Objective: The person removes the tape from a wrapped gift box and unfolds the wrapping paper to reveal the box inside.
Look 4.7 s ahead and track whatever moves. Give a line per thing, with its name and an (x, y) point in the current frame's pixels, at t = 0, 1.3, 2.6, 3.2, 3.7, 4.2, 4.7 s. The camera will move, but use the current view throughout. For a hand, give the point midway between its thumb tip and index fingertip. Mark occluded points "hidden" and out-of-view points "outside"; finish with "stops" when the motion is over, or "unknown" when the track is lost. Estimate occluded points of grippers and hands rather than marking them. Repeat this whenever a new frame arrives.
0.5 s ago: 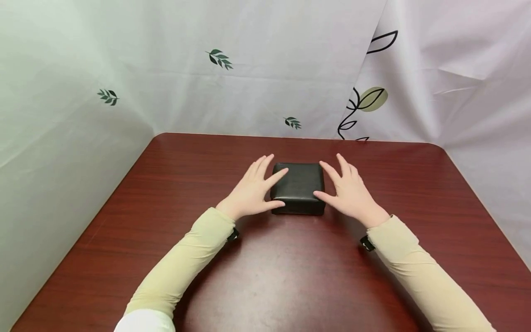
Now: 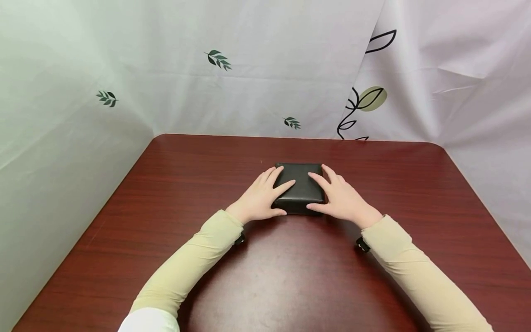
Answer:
black wrapped gift box: (298, 188) (298, 188) (306, 170) (309, 158) (304, 164) (300, 173) (296, 180)
left hand: (287, 198) (287, 200) (282, 174) (272, 157) (273, 153) (269, 164) (267, 171)
right hand: (307, 191) (305, 193) (331, 169) (335, 156) (328, 152) (320, 169) (314, 176)

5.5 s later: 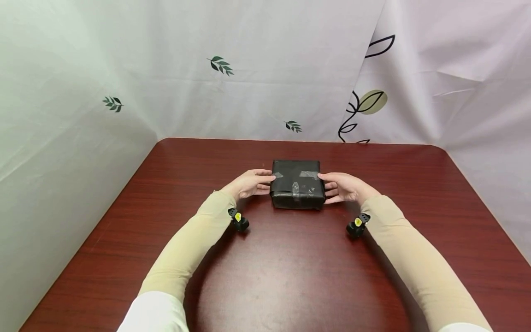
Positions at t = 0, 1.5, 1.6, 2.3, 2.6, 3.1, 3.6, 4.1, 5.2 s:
left hand: (269, 176) (290, 184) (291, 185) unknown
right hand: (316, 178) (307, 168) (304, 172) (300, 176) (299, 175) (302, 176) (307, 174) (312, 174) (324, 170)

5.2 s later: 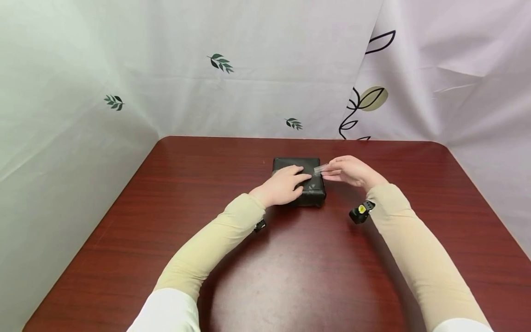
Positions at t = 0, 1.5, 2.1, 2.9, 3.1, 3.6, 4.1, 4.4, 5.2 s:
left hand: (305, 182) (318, 190) (320, 192) (319, 192) (318, 188) (287, 169) (283, 168) (280, 170) (276, 179)
right hand: (325, 168) (340, 163) (355, 169) (331, 167) (325, 168) (317, 177) (314, 179) (315, 178) (321, 172)

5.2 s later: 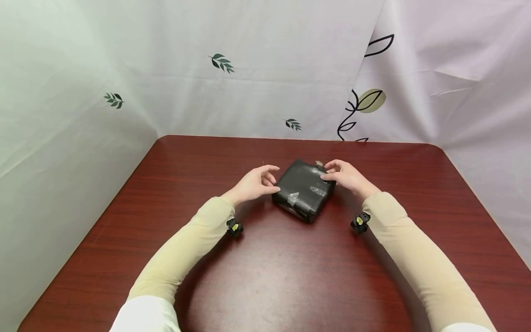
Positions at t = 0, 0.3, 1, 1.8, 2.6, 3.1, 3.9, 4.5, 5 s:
left hand: (275, 179) (277, 182) (303, 185) (309, 188) stops
right hand: (320, 172) (318, 169) (312, 168) (314, 167) (318, 185) stops

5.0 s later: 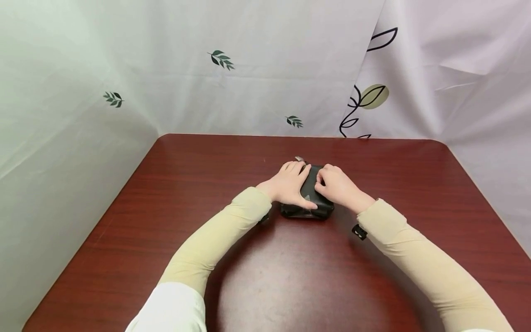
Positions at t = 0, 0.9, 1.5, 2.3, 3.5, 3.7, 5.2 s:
right hand: (318, 186) (325, 183) (332, 183) (340, 181) (345, 190) (344, 191) (332, 194)

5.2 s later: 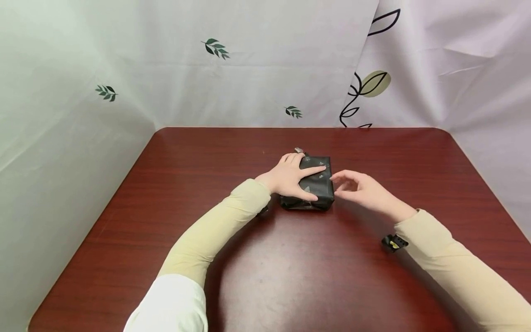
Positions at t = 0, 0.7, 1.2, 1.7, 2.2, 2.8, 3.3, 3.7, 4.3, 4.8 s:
left hand: (319, 184) (316, 181) (313, 169) (305, 166) (298, 166) (284, 167) (289, 167) (301, 172) stops
right hand: (332, 187) (326, 200) (326, 192) (332, 190) (325, 178) (325, 166) (323, 165) (325, 166) stops

